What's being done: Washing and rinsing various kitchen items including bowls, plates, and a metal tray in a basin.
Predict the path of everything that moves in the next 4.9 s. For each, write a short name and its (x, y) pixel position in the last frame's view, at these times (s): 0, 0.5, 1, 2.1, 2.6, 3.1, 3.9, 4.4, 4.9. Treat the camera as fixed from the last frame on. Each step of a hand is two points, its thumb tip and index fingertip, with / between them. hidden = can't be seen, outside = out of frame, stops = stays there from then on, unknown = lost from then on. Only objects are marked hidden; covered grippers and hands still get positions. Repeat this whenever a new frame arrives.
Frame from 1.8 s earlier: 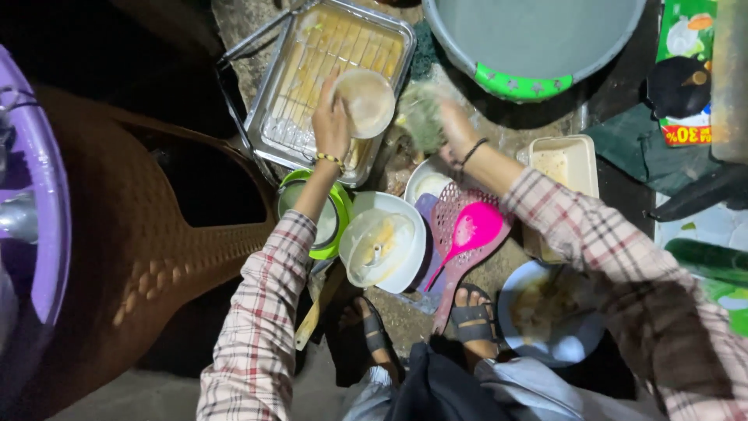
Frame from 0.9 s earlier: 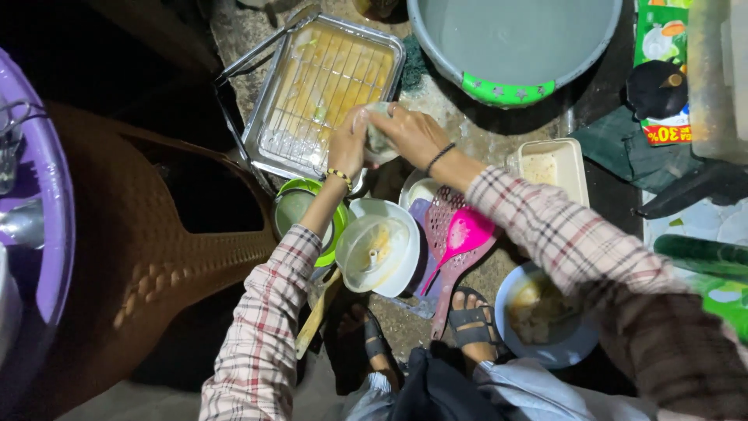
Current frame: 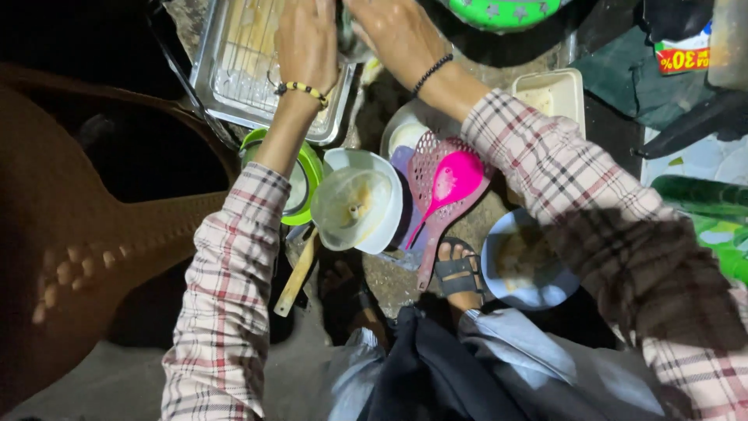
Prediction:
small clear plastic bowl: (352, 35) (361, 13) (385, 60) (432, 183) stops
green mesh scrubber: (358, 40) (381, 4) (390, 69) (527, 141) (539, 141) (532, 139) stops
metal tongs: (181, 56) (181, 56) (181, 56) (165, 28) (176, 5) (165, 9) outside (292, 32) (307, 72)
left hand: outside/(331, 0) (389, 46)/outside (375, 80)/(373, 27) (213, 40)/(214, 16) (175, 58)/(156, 34) (147, 0)/(146, 0) outside (260, 32)/(251, 20) (275, 73)/(258, 62)

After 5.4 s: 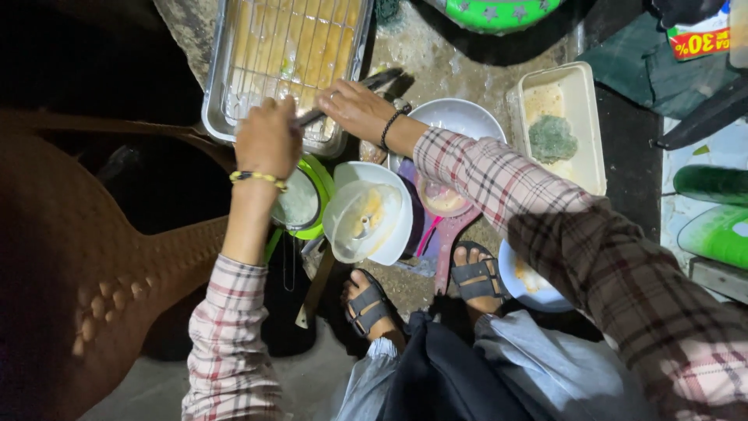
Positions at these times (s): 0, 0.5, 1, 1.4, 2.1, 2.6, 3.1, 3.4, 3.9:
green mesh scrubber: (552, 138) (552, 138) (552, 106) (356, 15) (310, 63) (336, 55) (325, 2) (287, 39) outside
metal tongs: (333, 103) (319, 67) (291, 64) (296, 55) (306, 51) (316, 58) (313, 68) (314, 77) (308, 51)
left hand: (303, 132)/(295, 115) (311, 126)/(290, 115) (279, 125)/(259, 98) (274, 125)/(263, 102) (273, 120)/(275, 113) (307, 108)/(286, 129) (302, 109)/(284, 122) (302, 114)/(287, 120) (286, 105)/(263, 114)
right hand: (318, 108)/(317, 101) (509, 52)/(513, 52) (555, 122)/(565, 86) (368, 35)/(360, 1) (322, 68)/(310, 61) (340, 57)/(333, 53) (366, 32)/(328, 6) (302, 49)/(300, 31) outside

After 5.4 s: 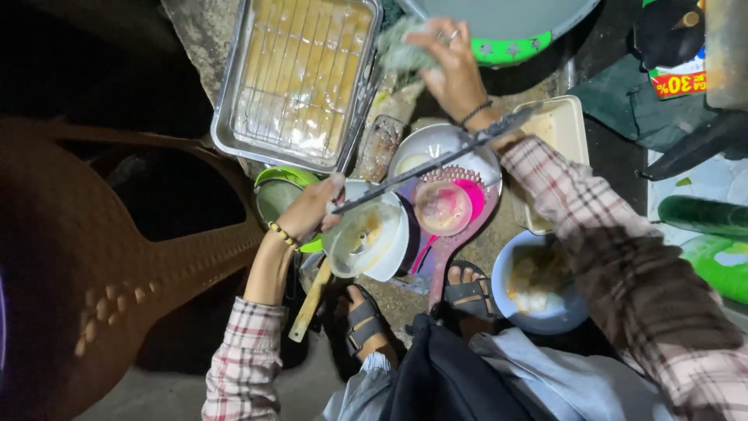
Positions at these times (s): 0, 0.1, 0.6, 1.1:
green mesh scrubber: (404, 48) (405, 42) (358, 134) (526, 95)
metal tongs: (403, 154) (403, 156) (404, 131) (393, 211)
left hand: (343, 175)/(337, 207) (343, 177)/(338, 204) (338, 163)/(338, 190) (343, 231)/(346, 244)
right hand: (422, 66)/(403, 43) (422, 56)/(405, 30) (375, 143)/(354, 126) (529, 84)/(538, 65)

